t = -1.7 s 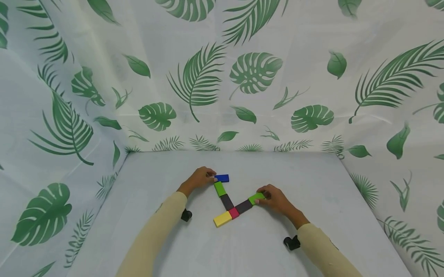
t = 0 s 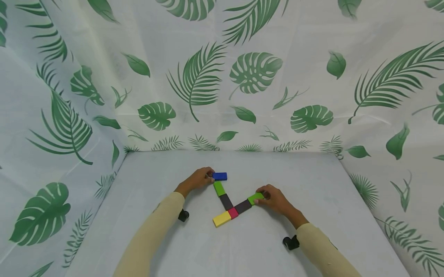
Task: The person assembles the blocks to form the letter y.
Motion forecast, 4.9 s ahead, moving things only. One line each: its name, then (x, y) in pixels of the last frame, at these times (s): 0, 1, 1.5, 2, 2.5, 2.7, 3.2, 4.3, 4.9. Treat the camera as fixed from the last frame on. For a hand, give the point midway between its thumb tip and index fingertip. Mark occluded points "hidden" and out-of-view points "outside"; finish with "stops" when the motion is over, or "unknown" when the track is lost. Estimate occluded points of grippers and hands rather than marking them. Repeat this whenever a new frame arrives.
blue rectangular block: (220, 176) (213, 174) (213, 174) (212, 176) (210, 178) (210, 179) (208, 182) (207, 189) (205, 195)
left hand: (222, 176) (216, 173) (216, 174) (215, 175) (213, 178) (213, 179) (210, 181) (209, 190) (208, 196)

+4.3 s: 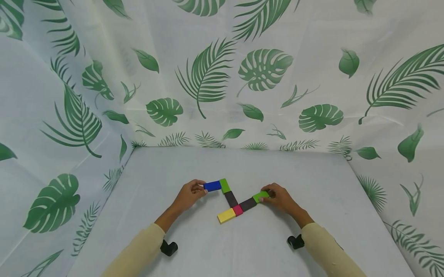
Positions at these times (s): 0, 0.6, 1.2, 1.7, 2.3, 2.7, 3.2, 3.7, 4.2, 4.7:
blue rectangular block: (212, 186) (211, 192) (212, 196) (210, 201) (210, 206) (211, 208) (210, 212) (208, 216) (208, 218) (208, 220)
left hand: (215, 187) (213, 193) (214, 198) (212, 202) (213, 208) (213, 210) (212, 214) (211, 216) (211, 219) (210, 220)

